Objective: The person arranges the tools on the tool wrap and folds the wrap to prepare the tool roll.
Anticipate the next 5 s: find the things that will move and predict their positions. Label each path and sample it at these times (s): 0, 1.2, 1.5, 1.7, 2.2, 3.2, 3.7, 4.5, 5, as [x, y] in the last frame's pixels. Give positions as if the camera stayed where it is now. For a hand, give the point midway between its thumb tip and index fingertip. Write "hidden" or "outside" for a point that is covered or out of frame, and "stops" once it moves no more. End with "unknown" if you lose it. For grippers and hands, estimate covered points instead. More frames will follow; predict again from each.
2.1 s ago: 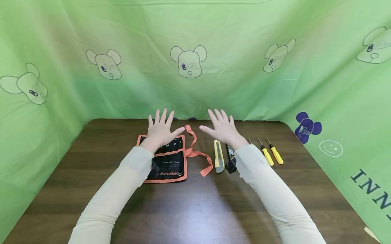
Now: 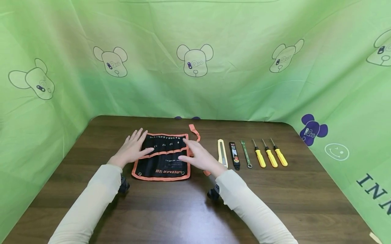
right hand: [192, 147] [191, 169] [190, 168] [191, 168] [191, 165] [191, 163] [195, 160] stops

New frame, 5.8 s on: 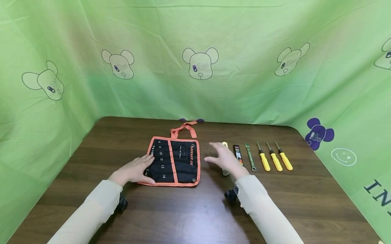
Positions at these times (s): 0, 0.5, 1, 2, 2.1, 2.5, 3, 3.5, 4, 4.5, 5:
yellow utility knife: [225, 158] [225, 158] [225, 158] [219, 152] [218, 151] [210, 157] [202, 171] [198, 175] [195, 176] [190, 177] [184, 177]
right hand: [218, 150] [232, 153] [234, 158] [232, 155] [231, 154] [225, 157] [220, 166] [215, 171] [211, 173] [210, 176] [202, 176]

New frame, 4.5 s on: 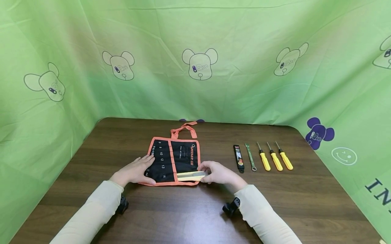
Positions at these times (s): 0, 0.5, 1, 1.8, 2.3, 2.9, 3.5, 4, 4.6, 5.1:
yellow utility knife: [190, 177] [184, 177] stops
right hand: [210, 176] [202, 176] [198, 176] [192, 177] [194, 172] [216, 148] [241, 141] [250, 148] [250, 157] [250, 159]

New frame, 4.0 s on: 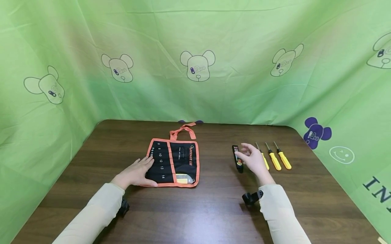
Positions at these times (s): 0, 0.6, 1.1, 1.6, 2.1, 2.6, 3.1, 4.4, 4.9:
slim black case with printed label: [238, 159] [237, 158] [237, 158] [236, 157] [234, 148] [229, 142] [217, 142] [192, 165] [190, 168]
right hand: [249, 148] [248, 157] [249, 159] [250, 159] [249, 153] [243, 148] [234, 147] [208, 166] [205, 170]

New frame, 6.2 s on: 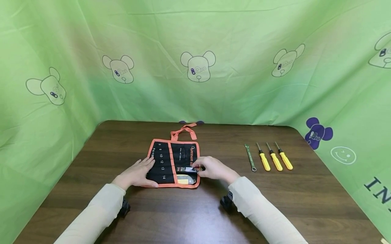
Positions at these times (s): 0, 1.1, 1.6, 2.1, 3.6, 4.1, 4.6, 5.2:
slim black case with printed label: [189, 169] [183, 169] [181, 170] [183, 169] [178, 169] stops
right hand: [205, 170] [193, 169] [192, 165] [204, 169] [193, 170] [192, 170] [198, 165] [219, 152]

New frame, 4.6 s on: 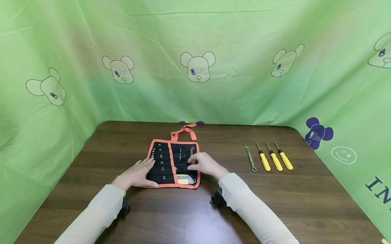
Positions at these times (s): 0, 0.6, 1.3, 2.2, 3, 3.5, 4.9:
metal combination wrench: [250, 158] [250, 158] hidden [249, 155] [246, 157] [243, 152] [211, 139]
right hand: [198, 166] [219, 152] [248, 148] [261, 161] [259, 167] [257, 160] [231, 147]

